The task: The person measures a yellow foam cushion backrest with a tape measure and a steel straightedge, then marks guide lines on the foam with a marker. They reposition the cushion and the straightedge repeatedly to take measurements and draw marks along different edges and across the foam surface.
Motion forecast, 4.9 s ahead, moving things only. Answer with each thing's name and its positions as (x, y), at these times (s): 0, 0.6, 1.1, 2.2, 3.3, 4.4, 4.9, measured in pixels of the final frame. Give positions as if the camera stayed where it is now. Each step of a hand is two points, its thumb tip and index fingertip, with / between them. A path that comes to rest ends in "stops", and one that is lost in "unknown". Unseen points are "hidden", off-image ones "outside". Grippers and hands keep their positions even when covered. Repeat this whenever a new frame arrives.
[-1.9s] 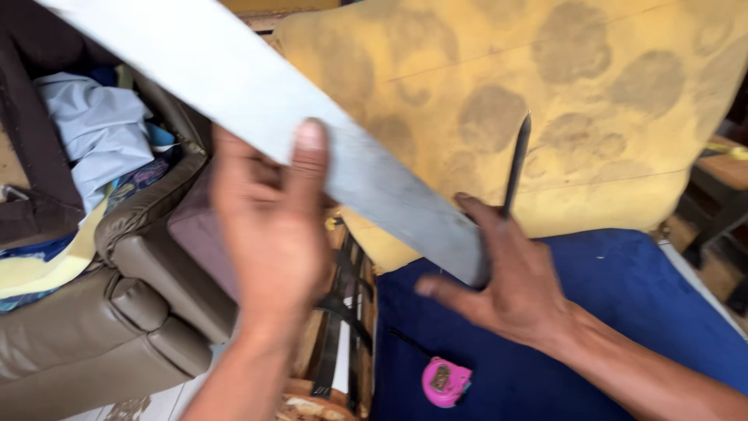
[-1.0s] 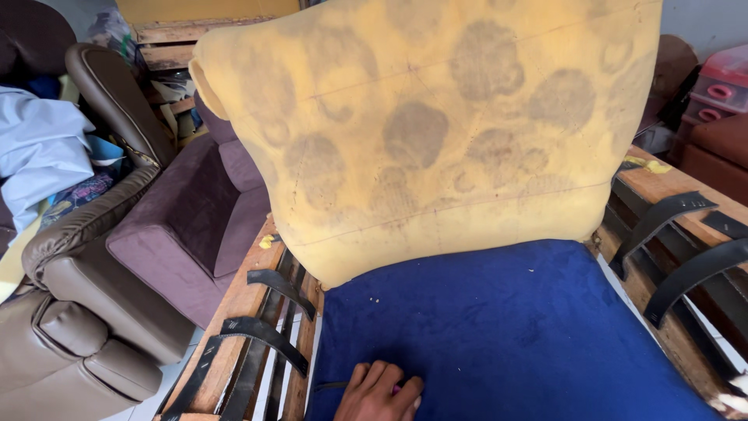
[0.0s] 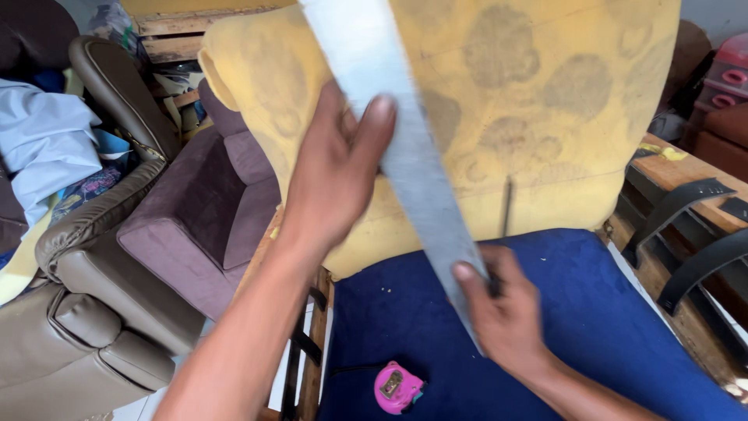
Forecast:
steel straightedge: (403, 146) (410, 98) (415, 108) (399, 26) outside (389, 28) (395, 66)
black marker pencil: (506, 216) (513, 213) (502, 221) outside hidden (446, 43) (452, 51)
left hand: (378, 111)/(363, 77) (411, 60)/(409, 48) (413, 70)/(389, 73) (396, 70)/(400, 45) outside (400, 17)/(396, 16) (399, 53)/(401, 77)
right hand: (465, 263)/(471, 253) (478, 241)/(481, 210) (475, 244)/(472, 222) (410, 65)/outside (404, 68)/(419, 17) (405, 69)/(418, 21) (407, 78)/(424, 31)

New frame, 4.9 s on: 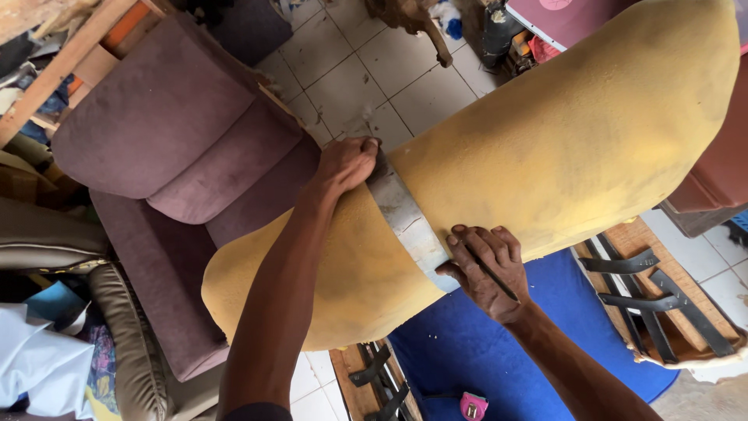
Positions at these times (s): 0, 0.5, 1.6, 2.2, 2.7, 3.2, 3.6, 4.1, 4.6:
steel straightedge: (395, 205) (393, 206) (415, 197) (427, 193) (410, 203) (384, 206) (392, 200) (375, 180) (557, 167)
black marker pencil: (489, 271) (482, 266) (488, 230) (419, 155) (457, 264) (476, 297) (466, 262) (555, 364) (643, 392)
left hand: (370, 141)/(373, 150) (393, 146)/(367, 136) (429, 255)/(385, 164) (429, 256)/(388, 165) (425, 253)/(382, 163) (417, 252)/(377, 159) (417, 250)/(377, 159) (439, 257)/(404, 214) (609, 261)/(596, 235)
right hand: (439, 270)/(449, 238) (439, 270)/(449, 235) (477, 241)/(471, 210) (415, 161)/(417, 160) (470, 291)/(465, 271) (482, 323)/(481, 304) (456, 267)/(454, 255) (550, 391)/(549, 368) (608, 400)/(616, 381)

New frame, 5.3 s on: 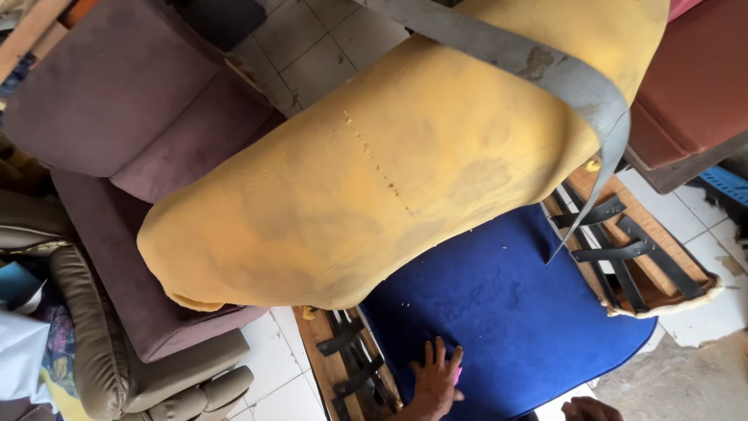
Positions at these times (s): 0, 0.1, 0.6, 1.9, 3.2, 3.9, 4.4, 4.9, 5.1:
pink tape measure: (456, 374) (448, 371) (407, 353) (215, 224) (216, 223) (218, 223) (217, 221) (282, 189) (326, 154)
black marker pencil: (529, 329) (512, 328) (452, 322) (388, 254) (293, 236) (297, 250) (343, 290) (505, 201) (568, 166)
left hand: (465, 390)/(453, 347) (467, 375)/(457, 340) (427, 367)/(409, 316) (219, 217)/(205, 218) (223, 215)/(209, 222) (223, 216)/(208, 222) (221, 217)/(207, 220) (295, 181)/(281, 183) (340, 147)/(325, 148)
right hand: (560, 384)/(565, 386) (562, 378)/(565, 379) (427, 342)/(424, 339) (356, 233)/(356, 230) (280, 226)/(273, 213) (286, 238)/(277, 224) (335, 281)/(326, 265) (548, 280)/(555, 269) (591, 141)/(671, 76)

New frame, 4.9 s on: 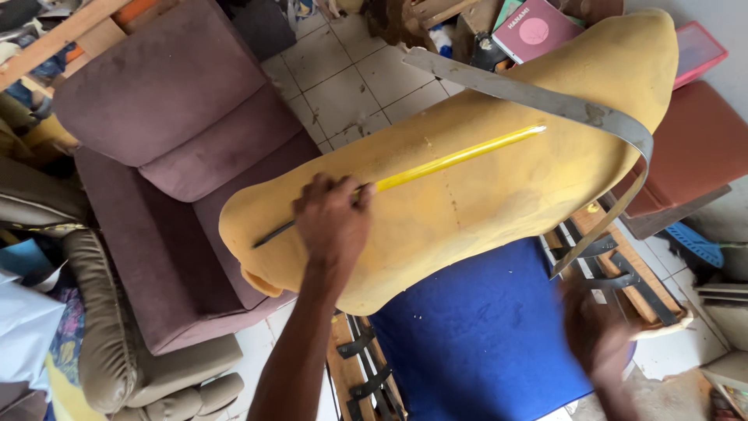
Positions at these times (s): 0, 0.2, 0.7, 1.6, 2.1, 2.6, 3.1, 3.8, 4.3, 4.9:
steel straightedge: (590, 113) (590, 113) (654, 107) (625, 85) (635, 87) (638, 84) (638, 84) (638, 84) (638, 84) (525, 102)
pink tape measure: (356, 194) (396, 169) (401, 155) (399, 156) (363, 176) (357, 180) (356, 183) (355, 183) (350, 189) (421, 207)
black marker pencil: (544, 224) (592, 202) (701, 154) (678, 131) (683, 140) (617, 144) (585, 124) (571, 137) (695, 157) (563, 165)
left hand: (372, 188)/(358, 189) (411, 165)/(396, 164) (414, 153)/(403, 149) (415, 151)/(403, 151) (379, 171)/(366, 172) (371, 174)/(357, 175) (372, 176)/(357, 178) (371, 175)/(358, 176) (367, 179)/(355, 182) (441, 196)/(432, 170)
right hand: (564, 296)/(570, 288) (608, 186)/(674, 144) (690, 147)/(698, 143) (628, 145)/(675, 121) (638, 143)/(709, 107) (593, 114)/(585, 109) (565, 111)/(554, 111) (550, 128)/(545, 114) (682, 125)/(702, 120) (536, 169)/(566, 150)

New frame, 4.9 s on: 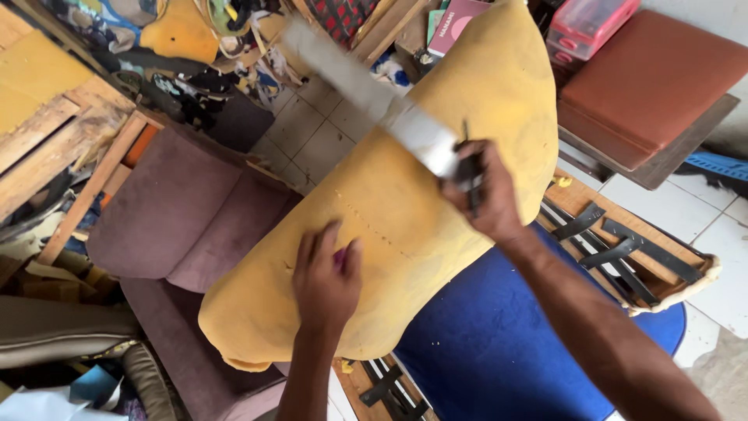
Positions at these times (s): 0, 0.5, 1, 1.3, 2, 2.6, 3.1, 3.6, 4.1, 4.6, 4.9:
steel straightedge: (415, 126) (404, 149) (409, 177) (406, 176) (406, 178) (427, 179) (431, 175) (433, 181) (440, 181) (440, 175) (438, 171)
black marker pencil: (470, 170) (438, 182) (510, 258) (500, 257) (499, 258) (492, 172) (398, 104) (479, 200) (465, 169) (388, 95) (409, 82)
left hand: (356, 241)/(339, 222) (422, 172)/(385, 122) (411, 179)/(375, 137) (414, 177)/(377, 132) (427, 186)/(378, 130) (436, 192)/(386, 133) (439, 192)/(386, 133) stops
right hand: (446, 182)/(468, 155) (416, 191)/(439, 167) (481, 255)/(508, 238) (478, 250)/(501, 236) (477, 256)/(497, 242) (478, 170)/(482, 151) (392, 116)/(397, 108) (478, 203)/(474, 194) (452, 174)/(455, 168) (388, 99)/(387, 104) (411, 101)/(412, 102)

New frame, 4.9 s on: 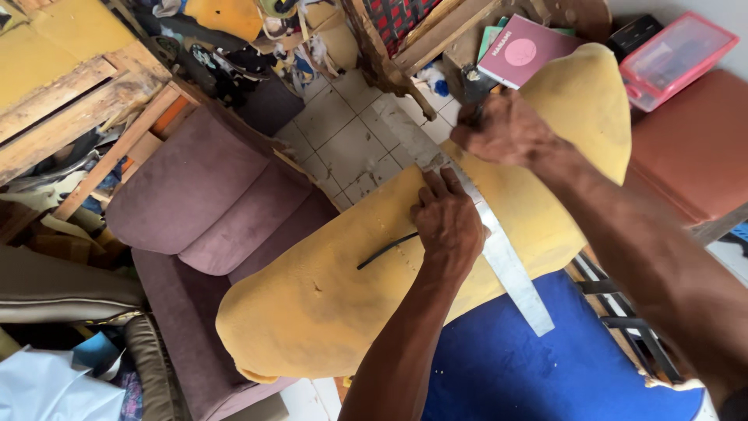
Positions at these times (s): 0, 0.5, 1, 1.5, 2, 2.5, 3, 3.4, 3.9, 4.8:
steel straightedge: (483, 213) (484, 221) (469, 234) (320, 348) (319, 317) (337, 318) (337, 325) (333, 316) (317, 300) (333, 309)
black marker pencil: (470, 117) (492, 198) (510, 277) (384, 389) (361, 362) (376, 351) (419, 391) (408, 384) (343, 325) (352, 287)
left hand: (483, 232)/(441, 167) (483, 231)/(438, 167) (470, 250)/(427, 179) (311, 367)/(269, 292) (305, 328)/(275, 260) (325, 325)/(301, 264) (323, 325)/(296, 270) (327, 329)/(297, 273) (334, 330)/(300, 271) (343, 330)/(308, 270)
right hand: (468, 137)/(468, 137) (510, 187)/(505, 181) (475, 293)/(502, 275) (360, 404)/(371, 387) (339, 370)/(350, 357) (353, 359)/(367, 344) (389, 392)/(410, 382) (391, 382)/(407, 369) (340, 326)/(335, 309) (351, 294)/(345, 285)

